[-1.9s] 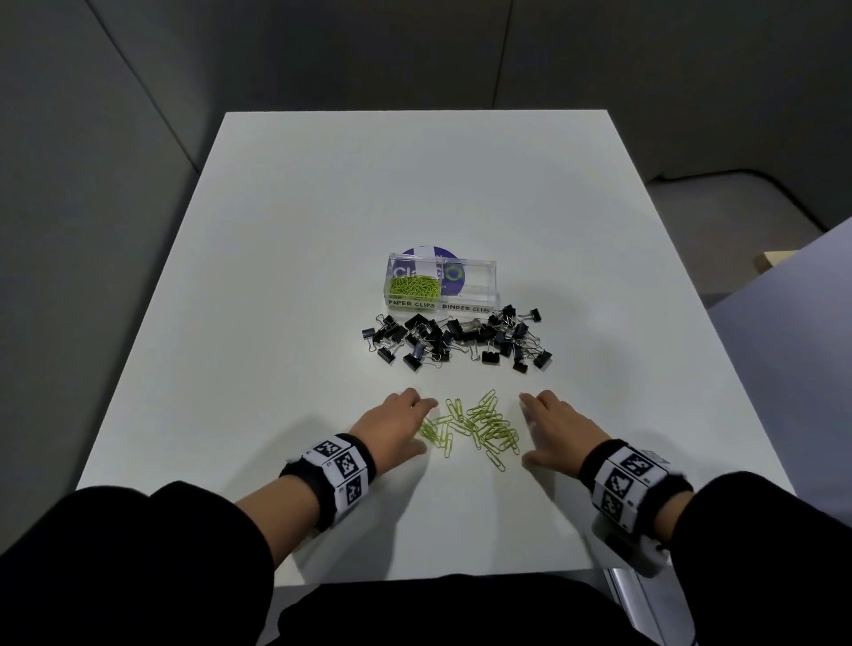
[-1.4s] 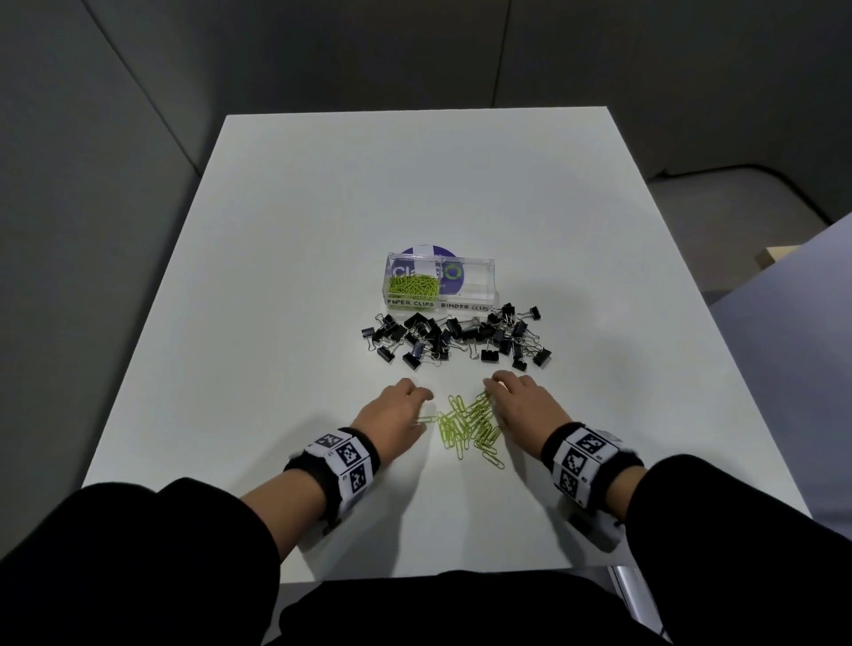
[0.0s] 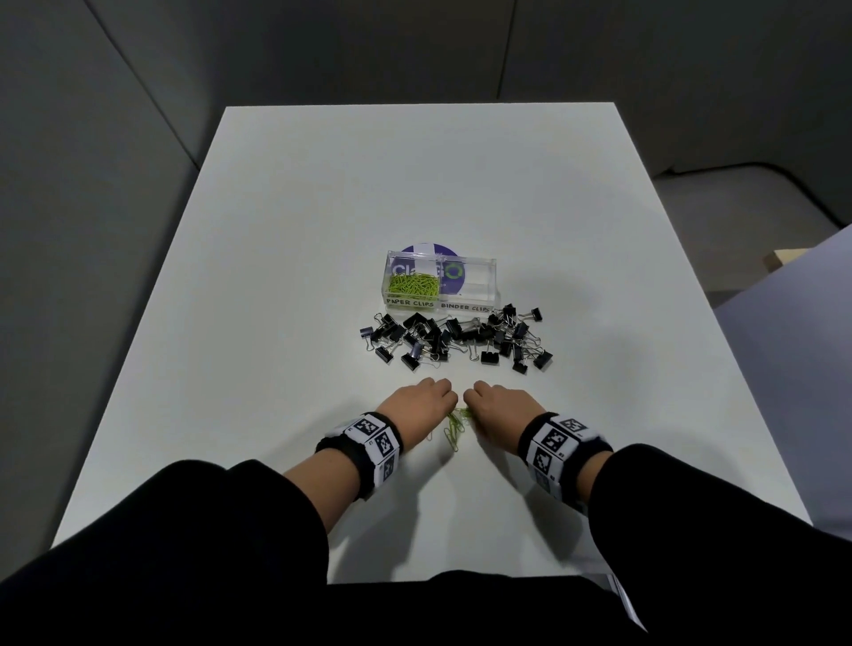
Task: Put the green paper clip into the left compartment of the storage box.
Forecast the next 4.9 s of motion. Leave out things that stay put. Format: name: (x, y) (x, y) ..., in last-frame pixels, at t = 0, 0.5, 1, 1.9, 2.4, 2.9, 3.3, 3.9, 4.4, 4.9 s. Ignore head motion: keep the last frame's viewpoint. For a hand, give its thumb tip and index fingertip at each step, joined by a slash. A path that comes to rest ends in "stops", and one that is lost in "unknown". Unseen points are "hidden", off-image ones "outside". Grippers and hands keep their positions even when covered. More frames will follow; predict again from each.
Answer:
bunch of green paper clips: (453, 421) (448, 406) (392, 269) hidden hidden hidden hidden hidden hidden hidden
bunch of green paper clips: (465, 417) (478, 398) (428, 271) hidden hidden hidden hidden hidden hidden hidden
few green paper clips: hidden hidden (437, 420) (437, 420) (437, 420) (426, 409) (430, 411) (449, 419) (458, 422) (452, 417)
few green paper clips: hidden hidden (489, 417) (489, 417) (474, 418) (470, 417) (485, 415) (508, 414) (508, 413) (496, 406)
left hand: (425, 406)/(444, 398) (436, 393)/(441, 391) (385, 264)/(387, 263) (417, 361)/(422, 366) (431, 425)/(427, 400) (423, 415)/(432, 394) (428, 408)/(427, 399) (437, 394)/(441, 398) (459, 419)/(454, 409) (448, 414)/(442, 411)
right hand: (479, 409)/(477, 403) (488, 394)/(487, 395) (431, 268)/(434, 276) (501, 394)/(503, 388) (475, 418)/(475, 405) (475, 408)/(474, 406) (482, 385)/(482, 386) (521, 389)/(526, 401) (510, 420)/(514, 408) (502, 403)/(507, 404)

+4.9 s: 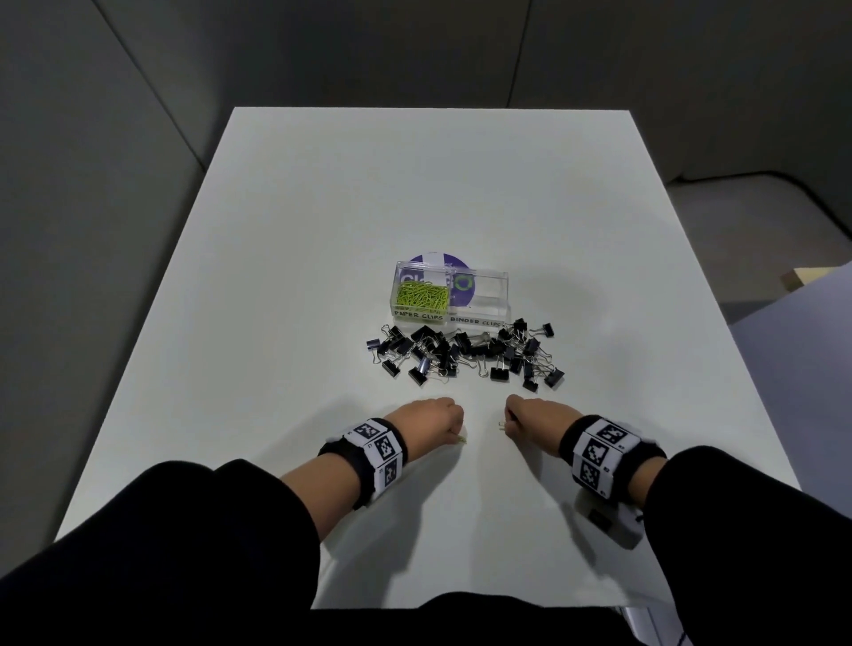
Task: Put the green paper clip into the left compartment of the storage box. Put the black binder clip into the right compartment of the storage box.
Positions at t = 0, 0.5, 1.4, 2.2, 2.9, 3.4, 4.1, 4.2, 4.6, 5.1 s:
bunch of black binder clips: hidden hidden hidden hidden (431, 403) (427, 400) (419, 378) (422, 376) (441, 314) (492, 292)
bunch of black binder clips: hidden hidden hidden hidden (492, 400) (489, 399) (507, 370) (509, 363) (479, 277) hidden
left hand: (455, 432)/(449, 428) (405, 321)/(409, 318) (382, 331)/(386, 313) (428, 428)/(426, 367) (433, 435)/(438, 367) (432, 424)/(425, 386) (421, 385)/(427, 373) (423, 380)/(430, 370) (441, 311)/(451, 302) (493, 296)/(500, 283)
right hand: (511, 421)/(516, 422) (431, 277)/(431, 284) (556, 360)/(550, 321) (554, 360)/(533, 326) (487, 442)/(490, 355) (488, 422)/(487, 371) (503, 376)/(496, 369) (507, 366)/(497, 362) (474, 276)/(466, 267) (521, 342)/(511, 341)

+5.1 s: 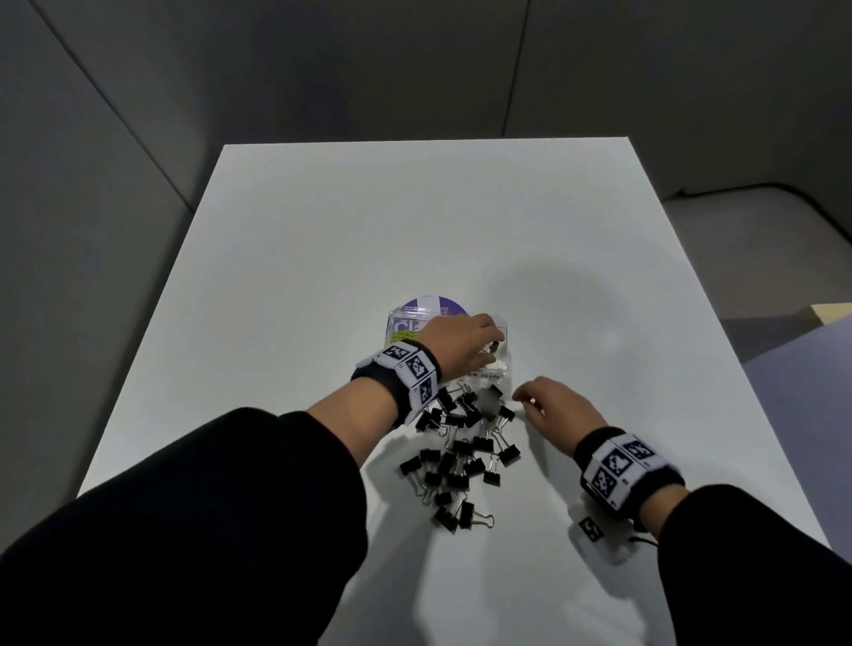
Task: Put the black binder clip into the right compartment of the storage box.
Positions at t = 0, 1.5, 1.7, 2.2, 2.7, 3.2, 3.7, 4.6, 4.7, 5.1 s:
bunch of black binder clips: hidden (432, 451) (432, 447) (426, 442) (423, 382) (473, 341) hidden hidden hidden hidden
bunch of black binder clips: hidden (478, 440) (474, 439) (473, 432) (491, 344) hidden hidden hidden hidden hidden
left hand: (492, 352)/(499, 335) (439, 478)/(436, 428) (435, 459)/(431, 429) (427, 448)/(432, 426) (432, 391)/(438, 362) (475, 339)/(481, 319) (441, 448)/(445, 399) (450, 457)/(443, 403) (447, 454)/(441, 400) (454, 440)/(444, 392)
right hand: (523, 399)/(513, 396) (476, 477)/(471, 417) (480, 454)/(472, 422) (487, 439)/(474, 430) (489, 346)/(473, 327) (498, 404)/(487, 396) (467, 448)/(454, 400) (482, 424)/(471, 404) (479, 429)/(473, 406) (465, 430)/(469, 403)

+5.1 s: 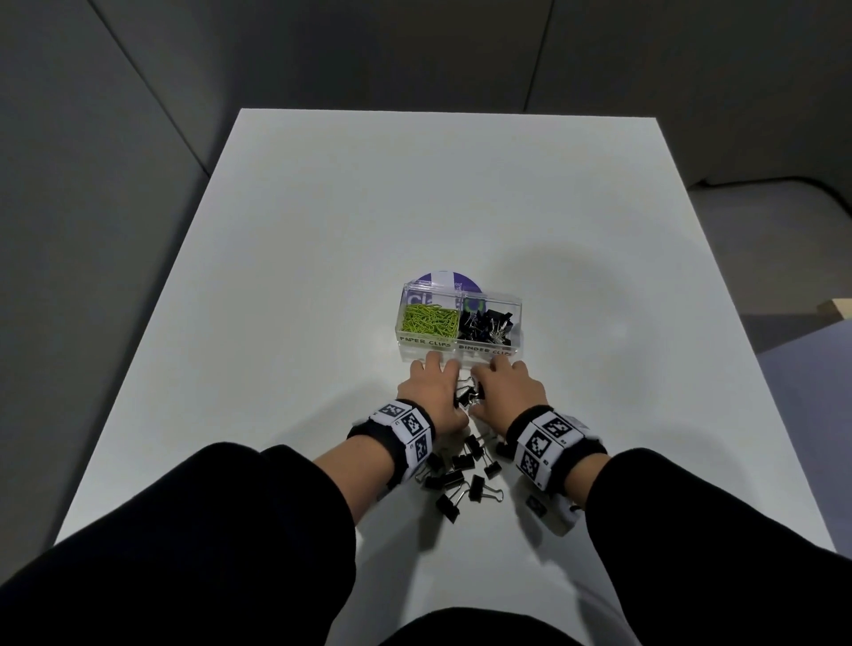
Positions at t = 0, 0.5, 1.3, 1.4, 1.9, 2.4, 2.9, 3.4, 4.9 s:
bunch of black binder clips: (462, 397) (443, 403) (411, 414) (412, 418) (414, 416) (448, 309) (496, 316) hidden hidden
bunch of black binder clips: (477, 392) (471, 388) (513, 408) (512, 419) (508, 417) (489, 309) hidden hidden hidden
bunch of black binder clips: hidden hidden hidden hidden hidden hidden (440, 470) (444, 464) (429, 426)
left hand: (462, 412)/(454, 366) (452, 404)/(448, 373) (420, 426)/(403, 402) (421, 435)/(405, 407) (423, 425)/(410, 407) (458, 319)/(447, 301) (499, 321)/(508, 297) (459, 482)/(469, 426) (419, 427)/(423, 421)
right hand: (474, 404)/(478, 378) (478, 397)/(478, 370) (527, 401)/(522, 404) (523, 414)/(518, 407) (520, 419)/(514, 415) (492, 314)/(478, 297) (515, 395)/(507, 381) (513, 463)/(503, 420) (514, 437)/(518, 425)

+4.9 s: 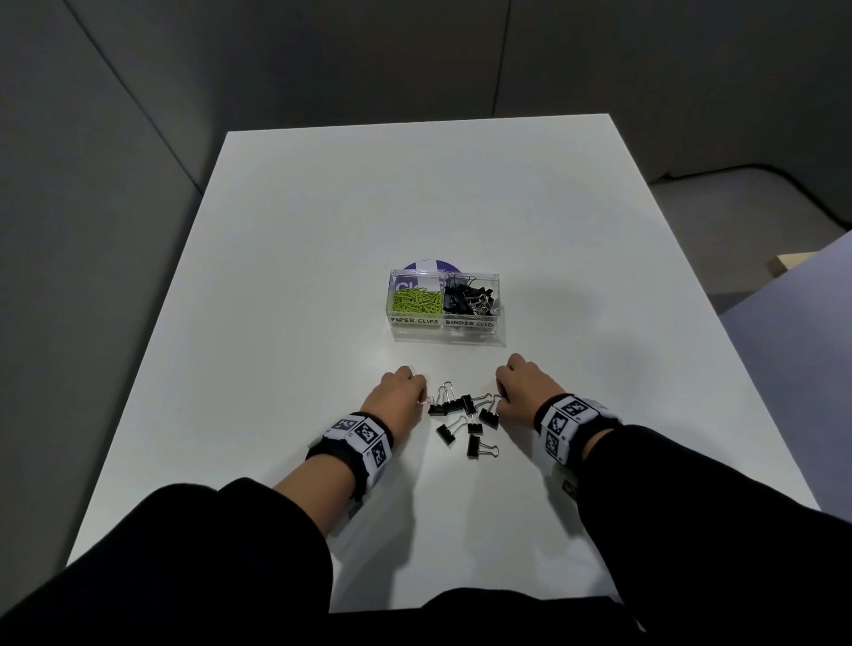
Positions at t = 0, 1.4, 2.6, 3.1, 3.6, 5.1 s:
bunch of black binder clips: (425, 397) hidden (430, 311) (464, 288) hidden hidden
bunch of black binder clips: (501, 392) (483, 402) (484, 289) hidden hidden hidden
pair of black binder clips: hidden (481, 434) (481, 434) (481, 434) (484, 434) (467, 445)
left hand: (415, 397)/(418, 392) (397, 388)/(395, 381) (429, 303)/(426, 314) (456, 289)/(463, 282) (449, 391)/(477, 380) (443, 432)/(439, 418)
right hand: (503, 399)/(506, 389) (480, 407)/(492, 398) (477, 295)/(482, 280) (494, 286)/(486, 272) (497, 425)/(481, 407) (470, 456)/(472, 435)

